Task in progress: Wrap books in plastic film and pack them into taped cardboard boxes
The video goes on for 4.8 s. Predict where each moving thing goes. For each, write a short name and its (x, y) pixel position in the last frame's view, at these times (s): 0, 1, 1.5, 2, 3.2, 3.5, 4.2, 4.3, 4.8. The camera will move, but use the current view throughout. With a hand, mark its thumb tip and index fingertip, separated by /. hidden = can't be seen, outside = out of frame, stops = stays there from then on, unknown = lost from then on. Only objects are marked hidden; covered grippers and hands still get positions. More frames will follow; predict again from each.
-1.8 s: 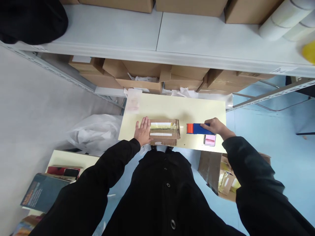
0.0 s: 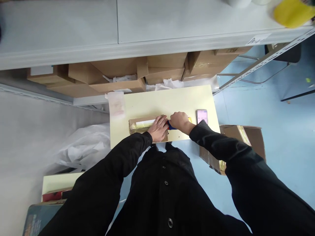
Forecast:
blue and orange tape dispenser: (173, 124) (181, 120) (176, 122) (158, 140) stops
left hand: (165, 135)/(169, 126) (145, 133)/(136, 117) (120, 131)/(128, 125) (134, 144)/(133, 124) (131, 128)/(137, 123) (133, 132)/(134, 125) (137, 145)/(139, 140) (135, 143)/(138, 142) (123, 130)/(126, 132)
right hand: (170, 122)/(172, 122) (187, 124)/(187, 121) (182, 126)/(183, 122) unknown

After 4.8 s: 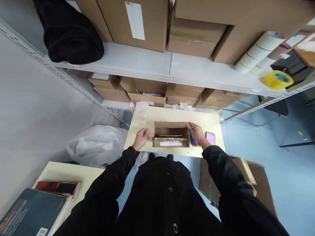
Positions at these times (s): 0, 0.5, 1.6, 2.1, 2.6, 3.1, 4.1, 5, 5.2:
small cardboard box with white label: (171, 136) (170, 131) (171, 129) (170, 131) (170, 130) stops
left hand: (150, 131)/(149, 133) (151, 128)/(148, 125) (158, 129)/(158, 126) (158, 144)/(157, 124) (159, 146)/(155, 123) (160, 144)/(155, 122) (140, 118)/(136, 119) (144, 121)/(137, 117) (142, 119)/(139, 118)
right hand: (187, 126)/(187, 130) (184, 128)/(184, 123) (187, 131)/(185, 133) (185, 141)/(182, 124) (181, 143)/(182, 121) (181, 140)/(185, 120) (180, 140)/(183, 122) stops

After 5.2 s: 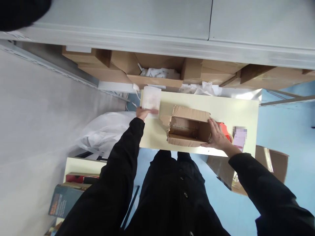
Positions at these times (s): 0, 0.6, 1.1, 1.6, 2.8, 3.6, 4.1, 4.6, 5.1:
small cardboard box with white label: (189, 127) (188, 127) (188, 127) (188, 134) (190, 128) (190, 130) stops
small book wrapped in white film: (151, 100) (151, 104) (145, 107) (201, 128) (196, 134) (196, 139) stops
left hand: (152, 111)/(147, 108) (150, 112)/(147, 112) (136, 114)/(133, 112) (175, 120)/(175, 115) (184, 126)/(185, 125) (170, 122)/(169, 120) (172, 126)/(169, 126) (166, 148)/(173, 129) (170, 145)/(173, 128)
right hand: (201, 143)/(210, 120) (201, 144)/(210, 119) (201, 144)/(209, 119) (200, 144)/(210, 118) (200, 145)/(210, 118) (207, 140)/(224, 118) (217, 134)/(214, 126) (217, 142)/(210, 129) (209, 147)/(208, 130)

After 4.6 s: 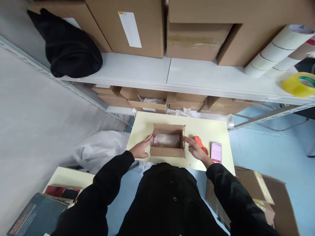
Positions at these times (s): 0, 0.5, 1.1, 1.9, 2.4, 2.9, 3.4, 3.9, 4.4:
blue and orange tape dispenser: (199, 144) (199, 144) (199, 144) (199, 144) (199, 144) (198, 146) (198, 141) (165, 134) (166, 134)
left hand: (147, 153)/(154, 137) (151, 150)/(154, 137) (153, 144)/(153, 135) (153, 142)/(151, 125) (153, 141)/(158, 133) (153, 139)/(158, 134) (153, 140)/(157, 137) (152, 141)/(156, 136) (153, 133)/(155, 132)
right hand: (190, 149)/(183, 138) (184, 155)/(182, 139) (185, 144)/(184, 138) (183, 137)/(184, 123) (184, 142)/(179, 137) (197, 152)/(200, 150) (201, 148)/(204, 141) (168, 129)/(170, 131) (168, 130)/(170, 132)

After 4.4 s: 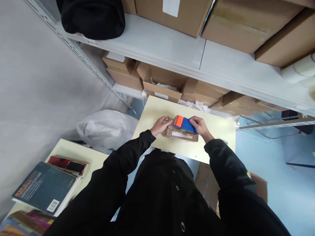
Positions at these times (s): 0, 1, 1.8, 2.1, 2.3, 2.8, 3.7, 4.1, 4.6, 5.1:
small cardboard box with white label: (181, 133) (187, 134) (187, 134) (187, 134) (187, 134) (187, 135) (190, 137) (191, 137) (194, 134) (182, 130)
blue and orange tape dispenser: (185, 125) (188, 119) (207, 124) (205, 123) (203, 121) (200, 120) (227, 125) (237, 129) (245, 138) (242, 135)
left hand: (171, 121)/(172, 120) (169, 122)/(168, 124) (171, 123)/(169, 125) (170, 123)/(168, 125) (170, 124)/(168, 126) (170, 127)/(170, 124) (176, 141)/(181, 120) (176, 140)/(182, 121) (175, 139)/(182, 121) (164, 136)/(170, 118)
right hand: (189, 120)/(189, 123) (187, 121)/(187, 123) (202, 126)/(201, 128) (199, 126)/(199, 128) (198, 127)/(198, 129) (197, 128)/(197, 129) (197, 129)/(197, 130) (200, 130)/(199, 132) (227, 138)/(224, 139) (211, 135)/(210, 137)

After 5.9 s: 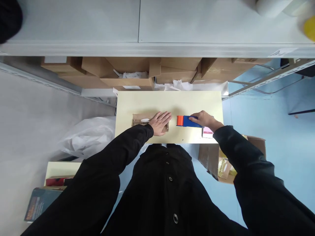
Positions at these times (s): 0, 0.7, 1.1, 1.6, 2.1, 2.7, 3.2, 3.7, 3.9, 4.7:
blue and orange tape dispenser: (188, 121) (177, 121) (182, 119) (189, 116) (190, 116) (188, 118) stops
left hand: (165, 133)/(172, 118) (164, 132)/(171, 123) (164, 132)/(172, 122) (164, 135)/(170, 117) (136, 128)/(129, 116) (138, 135)/(136, 119) (139, 133)/(139, 125) (137, 117)/(134, 125) (135, 117)/(133, 126) (132, 118)/(130, 115)
right hand: (191, 118)/(191, 120) (174, 119)/(176, 119) unknown

